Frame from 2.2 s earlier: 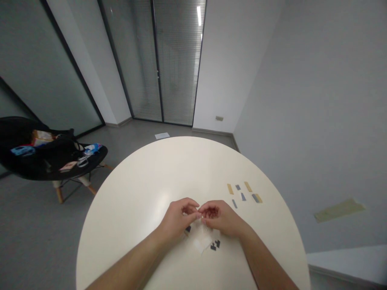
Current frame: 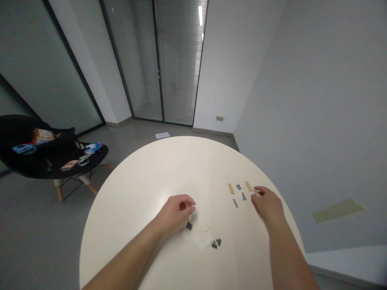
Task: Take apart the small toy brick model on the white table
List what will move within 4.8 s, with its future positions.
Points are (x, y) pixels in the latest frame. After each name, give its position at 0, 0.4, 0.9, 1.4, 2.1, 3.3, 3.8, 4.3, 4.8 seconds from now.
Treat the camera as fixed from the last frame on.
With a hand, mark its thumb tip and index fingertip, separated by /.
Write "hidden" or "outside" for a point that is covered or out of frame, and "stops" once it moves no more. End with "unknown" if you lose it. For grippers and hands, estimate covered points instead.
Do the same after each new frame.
narrow tan brick: (188, 219) (188, 219) (188, 217) (192, 208) (195, 207) (197, 209) (233, 193) (243, 205) (244, 205)
left hand: (193, 208)/(195, 209) (181, 215)/(191, 216) (184, 217)/(188, 221) (191, 210)/(187, 209) (196, 209)/(192, 205) (198, 210)/(194, 208) (194, 208)/(193, 208) (193, 215)/(194, 214) (185, 229)/(191, 226)
right hand: (254, 195)/(255, 189) (253, 189)/(256, 185) (220, 191)/(218, 191) (197, 212)/(194, 209) (198, 209)/(198, 210) (198, 211)/(197, 213) (235, 194)/(233, 195) (246, 206)/(245, 208) (245, 205)/(247, 209)

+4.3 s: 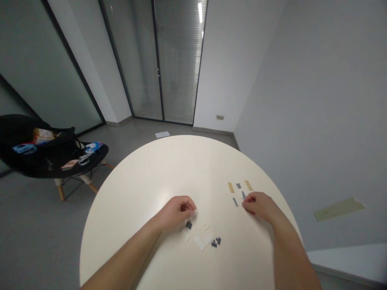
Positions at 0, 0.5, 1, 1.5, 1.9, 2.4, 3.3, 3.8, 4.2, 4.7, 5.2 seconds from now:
dark gray square plate: (189, 225) (189, 224) (189, 222) (192, 216) (193, 215) (197, 211) (231, 193) (250, 200) stops
left hand: (193, 214)/(194, 213) (185, 228)/(191, 225) (184, 225)/(190, 226) (188, 220)/(189, 220) (190, 219)/(190, 218) (199, 214)/(190, 207) (199, 212)/(194, 209) (197, 211)/(192, 209) (195, 212)/(192, 211) (194, 215)/(192, 214) (181, 238)/(188, 237)
right hand: (246, 205)/(246, 207) (246, 204)/(247, 208) (248, 184)/(248, 187) unknown

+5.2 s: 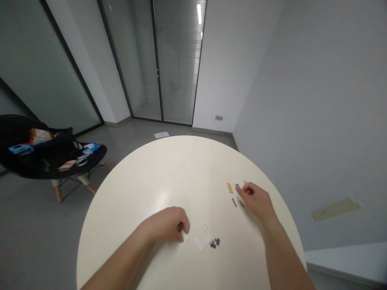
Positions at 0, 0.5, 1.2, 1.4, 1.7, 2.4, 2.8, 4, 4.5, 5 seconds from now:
long cream plate: (185, 236) (191, 216) (198, 207) (197, 207) (197, 207) (198, 205) (217, 195) (242, 215) stops
white rectangular plate: (198, 243) (198, 243) (198, 243) (198, 243) (198, 243) (198, 243) (198, 243) (198, 243) (198, 244) (199, 233)
left hand: (180, 239)/(187, 237) (187, 218)/(188, 219) (198, 209)/(192, 208) (198, 209)/(191, 207) (199, 209)/(191, 207) (198, 209)/(190, 208) (197, 212)/(191, 211) (195, 234)/(198, 234) (198, 254)/(200, 244) (195, 235)/(194, 234)
right hand: (237, 188)/(243, 195) (199, 210)/(202, 211) (199, 209)/(197, 205) (197, 214)/(194, 203) (198, 216)/(193, 202) (202, 210)/(194, 201) (220, 198)/(217, 193) (245, 220)/(244, 216) (253, 185)/(254, 189) (225, 191)/(225, 194)

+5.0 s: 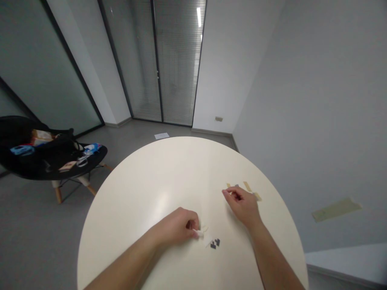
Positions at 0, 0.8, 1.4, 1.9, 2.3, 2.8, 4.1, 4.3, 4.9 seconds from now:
white rectangular plate: (200, 234) (199, 213) (217, 205) (247, 214) (246, 215) hidden hidden hidden hidden
white rectangular plate: (207, 240) (207, 240) (207, 240) (207, 240) (207, 240) (207, 241) (206, 225) (202, 218) (201, 208)
left hand: (195, 235)/(195, 234) (199, 208)/(190, 206) (200, 205)/(194, 210) (200, 209)/(194, 212) (199, 212)/(194, 215) (208, 252)/(212, 244) (201, 225)/(201, 226) (202, 218)/(198, 217) (204, 214)/(197, 210)
right hand: (225, 191)/(226, 194) (201, 217)/(200, 213) (218, 208)/(217, 206) (249, 216)/(251, 215) (247, 216)/(249, 217) (247, 216)/(246, 216) (214, 211)/(214, 213) (204, 215)/(204, 218) (202, 212)/(201, 207)

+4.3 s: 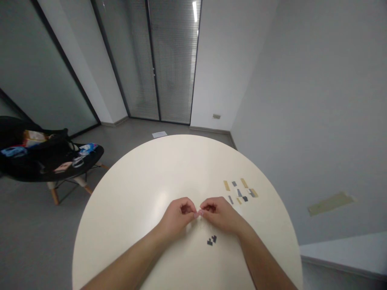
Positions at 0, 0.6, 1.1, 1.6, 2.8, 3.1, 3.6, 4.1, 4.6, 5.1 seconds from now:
white rectangular plate: (198, 215) (197, 206) (218, 197) (244, 208) (243, 208) hidden hidden hidden (244, 211) (244, 211)
small cream brick: (201, 226) (201, 226) (201, 226) (201, 226) (201, 224) (199, 221) (201, 212) (210, 205) (248, 202) (247, 206)
left hand: (198, 215)/(194, 215) (200, 212)/(193, 207) (199, 211)/(195, 209) (195, 223)/(199, 224) (199, 229)/(204, 229) (198, 223)/(200, 225) (204, 215)/(198, 214) (203, 227)/(206, 219) (209, 249)/(215, 245) (205, 242)/(210, 246)
right hand: (200, 212)/(200, 215) (198, 209)/(197, 204) (217, 200)/(216, 196) (244, 209)/(244, 207) (239, 205)/(240, 207) (219, 205)/(219, 207) (203, 214)/(202, 214) (210, 206)/(211, 208) (248, 201)/(249, 204) (248, 208)/(249, 210)

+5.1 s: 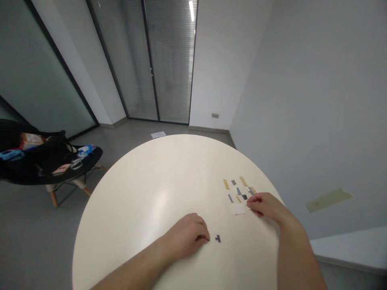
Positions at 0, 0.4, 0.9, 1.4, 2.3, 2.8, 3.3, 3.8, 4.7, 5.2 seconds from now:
dark gray T-shaped brick: (208, 239) (207, 236) (208, 229) (201, 210) (209, 204) (210, 202) (218, 195) (256, 198) stops
dark gray T-shaped brick: (218, 238) (218, 238) (218, 238) (218, 238) (218, 238) (217, 238) (216, 237) (215, 236) (210, 231) (205, 218)
left hand: (206, 241)/(211, 244) (208, 243)/(211, 241) (206, 230)/(208, 232) (203, 207)/(196, 209) (206, 220)/(206, 218) (220, 253)/(233, 245) (213, 247)/(220, 252) (211, 237)/(220, 241) (205, 230)/(212, 231) (207, 218)/(203, 213)
right hand: (249, 206)/(249, 208) (249, 206)/(250, 207) (226, 193)/(224, 194) (203, 210)/(201, 210) (211, 207)/(210, 206) (212, 205)/(210, 204) (221, 196)/(219, 196) (257, 197)/(256, 200) (256, 200)/(257, 203) (217, 199)/(216, 198)

